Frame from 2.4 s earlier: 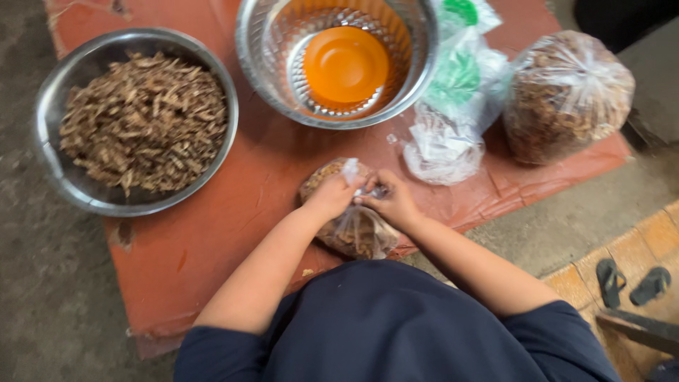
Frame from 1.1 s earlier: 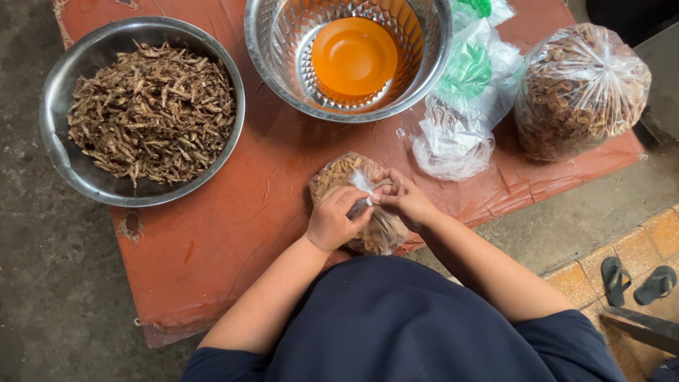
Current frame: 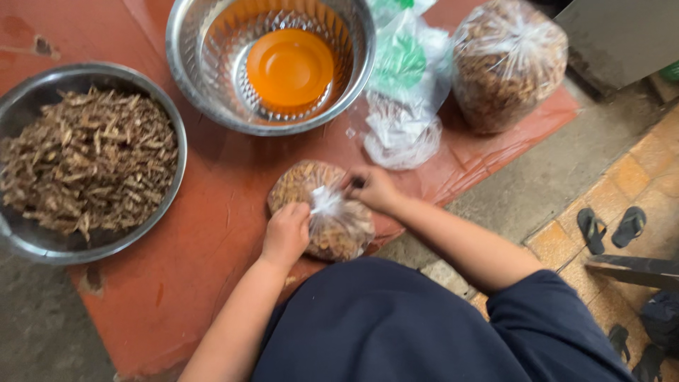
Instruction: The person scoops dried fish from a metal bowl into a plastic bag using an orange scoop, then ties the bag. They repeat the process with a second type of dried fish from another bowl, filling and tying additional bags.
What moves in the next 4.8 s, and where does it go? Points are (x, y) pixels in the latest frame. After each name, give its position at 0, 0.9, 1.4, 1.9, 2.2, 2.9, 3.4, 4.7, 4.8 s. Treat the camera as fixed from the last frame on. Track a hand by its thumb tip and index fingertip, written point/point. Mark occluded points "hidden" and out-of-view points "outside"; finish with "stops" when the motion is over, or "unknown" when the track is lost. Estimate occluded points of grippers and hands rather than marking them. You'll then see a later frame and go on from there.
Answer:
small clear bag of dried fish: (321, 210) (386, 206) (461, 200) (453, 160) (426, 142) (418, 149) stops
empty clear plastic bag: (406, 90) (406, 90) (406, 83) (379, 139) (307, 205) (283, 215) (281, 243) (255, 243) (257, 245)
left hand: (310, 216)/(308, 215) (333, 167)/(323, 158) (385, 108)/(379, 101) (321, 186)/(323, 174) (259, 239)/(238, 234) (299, 233)/(299, 223) (275, 265)/(284, 223) (253, 267)/(260, 261) (253, 268)/(261, 262)
right hand: (345, 196)/(339, 191) (411, 203)/(411, 194) (492, 197)/(499, 191) (481, 149)/(489, 141) (448, 131)/(453, 121) (311, 246)/(296, 212) (310, 237)/(300, 221) (258, 274)/(268, 264) (261, 275)/(272, 266)

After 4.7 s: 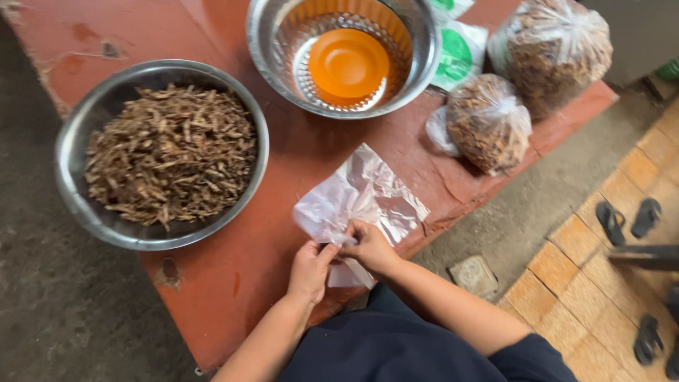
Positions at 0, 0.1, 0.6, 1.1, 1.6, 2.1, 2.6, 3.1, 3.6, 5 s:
empty clear plastic bag: (359, 207) (358, 211) (317, 221) (301, 253) (227, 314) (303, 276) (290, 264) stops
orange plastic plate scoop: (348, 65) (348, 65) (348, 65) (348, 65) (348, 65) (348, 65) (348, 65) (348, 65) (348, 65) (370, 69)
metal bowl of dried fish: (162, 154) (162, 154) (162, 154) (162, 154) (162, 154) (162, 154) (162, 154) (162, 154) (162, 154) (206, 154)
left hand: (335, 242)/(340, 238) (333, 244)/(338, 240) (254, 247)/(255, 243) (288, 275)/(267, 241) (198, 277)/(196, 275) (297, 242)/(280, 221) (332, 319)/(333, 257) outside/(336, 317) (245, 265)/(247, 247) (223, 230)/(177, 255)
right hand: (337, 251)/(348, 241) (339, 252)/(349, 243) (383, 193)/(388, 190) (326, 256)/(325, 251) (340, 148)/(338, 149) (281, 162)/(283, 161) (321, 329)/(327, 336) (350, 369)/(362, 358) (353, 202)/(349, 206) (404, 69)/(408, 67)

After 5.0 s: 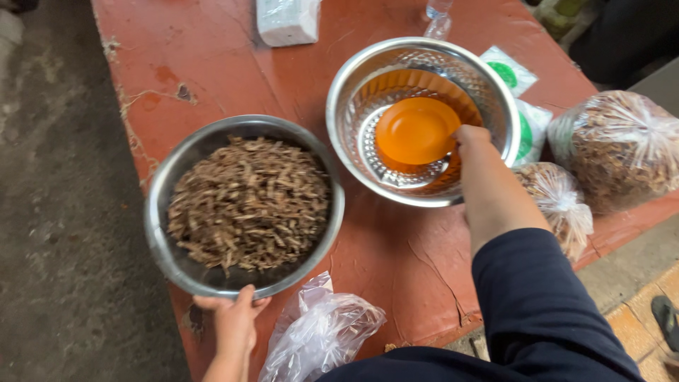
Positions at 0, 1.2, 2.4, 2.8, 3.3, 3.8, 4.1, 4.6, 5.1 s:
empty clear plastic bag: (321, 332) (312, 377) outside outside outside outside outside outside outside
orange plastic plate scoop: (418, 131) (287, 190) (431, 230) stops
metal bowl of dried fish: (244, 207) (272, 217) (268, 220) (296, 221) (394, 223) (403, 257) stops
left hand: (249, 288)/(200, 306) (286, 358)/(281, 349) (247, 309)/(218, 302) (267, 313)/(230, 297) (355, 341)/(324, 294) (362, 353)/(361, 350) outside (327, 324)/(335, 327) (362, 369)/(362, 343)
right hand: (453, 132)/(457, 130) (340, 171)/(336, 161) (389, 160)/(399, 153) (385, 211)/(387, 212) (481, 230)/(483, 226) (444, 327)/(437, 291) (457, 374)/(446, 351) (496, 361)/(467, 342) (432, 348)/(420, 334)

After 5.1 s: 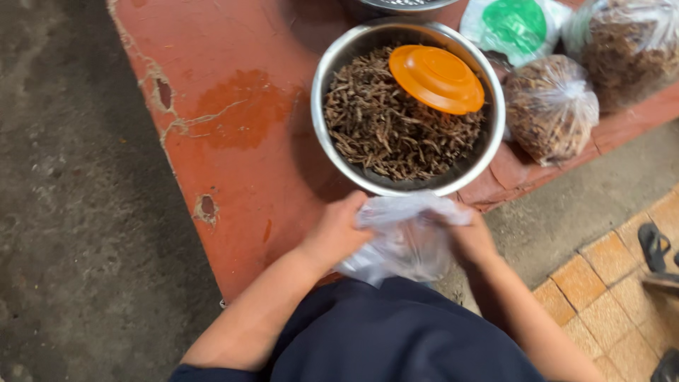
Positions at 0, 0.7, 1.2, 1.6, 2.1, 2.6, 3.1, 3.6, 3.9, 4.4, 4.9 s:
empty clear plastic bag: (401, 236) (377, 213) (387, 192) (363, 192) (362, 219) (373, 213) (384, 227) (376, 223) (378, 231) (394, 231) (378, 229)
left hand: (369, 225)/(369, 203) (304, 179)/(329, 176) (337, 230)/(348, 177) (300, 185)/(294, 165) (294, 216)/(309, 169) (277, 170)/(287, 170) (301, 170)/(313, 153) (312, 205)/(325, 191) (326, 220)/(333, 179) (365, 230)/(382, 190) (307, 226)/(330, 199)
right hand: (435, 210)/(424, 204) (451, 223)/(441, 199) (439, 178)/(436, 155) (439, 226)/(425, 168) (426, 231)/(410, 211) (465, 209)/(435, 187) (462, 203)/(443, 209) (465, 224)/(460, 203) (436, 236)/(436, 215) (385, 278)/(371, 227) (389, 262)/(363, 238)

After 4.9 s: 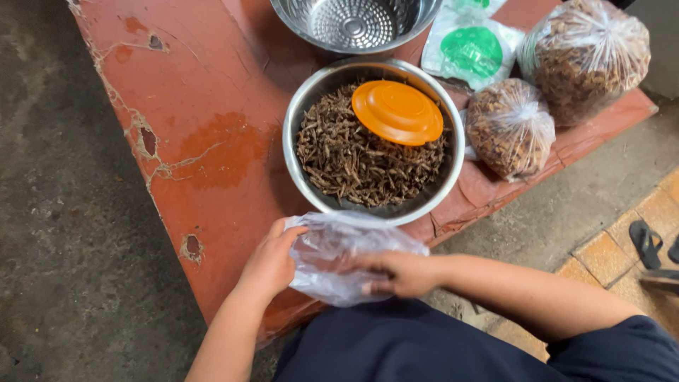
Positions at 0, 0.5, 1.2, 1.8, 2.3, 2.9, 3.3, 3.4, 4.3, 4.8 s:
empty clear plastic bag: (350, 257) (344, 264) (340, 250) (320, 241) (322, 247) (335, 249) (342, 246) (343, 246) (351, 246) (350, 247)
orange plastic plate scoop: (397, 112) (397, 112) (397, 112) (376, 104) (391, 77) (379, 114) (433, 76) (460, 70) (468, 115) (467, 101)
left hand: (286, 256)/(306, 228) (324, 280)/(344, 229) (289, 255)/(302, 212) (261, 233)/(283, 208) (264, 234)/(289, 215) (298, 221)/(304, 210) (307, 193)/(306, 195) (307, 192)/(306, 194) (309, 187)/(307, 187) (308, 187)/(305, 188)
right hand: (367, 287)/(340, 265) (336, 286)/(322, 266) (354, 265)/(319, 255) (402, 145)/(400, 102) (425, 89)/(418, 66) (421, 135)/(396, 111) (467, 98)/(461, 72) (487, 88)/(485, 61) (496, 119)/(493, 92) (492, 109)/(498, 83)

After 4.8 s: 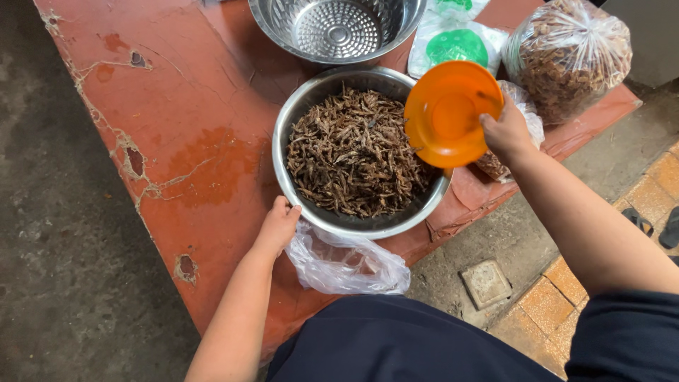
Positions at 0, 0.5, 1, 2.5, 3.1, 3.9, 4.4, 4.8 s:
empty clear plastic bag: (346, 263) (347, 262) (347, 259) (354, 260) (352, 262) (342, 278) (317, 258) (308, 241)
orange plastic plate scoop: (453, 114) (441, 116) (435, 112) (398, 127) (379, 137) (397, 138) (387, 127) (352, 142)
left hand: (299, 206)/(296, 206) (299, 209)/(296, 209) (297, 211)/(297, 210) (303, 206)/(302, 205) (300, 209)/(297, 209) (286, 282)/(303, 267) (289, 238)/(291, 189) (260, 197)/(274, 165)
right hand: (478, 117)/(483, 92) (468, 119)/(467, 96) (462, 114)/(463, 91) (421, 146)/(420, 129) (405, 154)/(403, 140) (419, 155)/(419, 144) (412, 150)/(415, 137) (378, 166)/(383, 151)

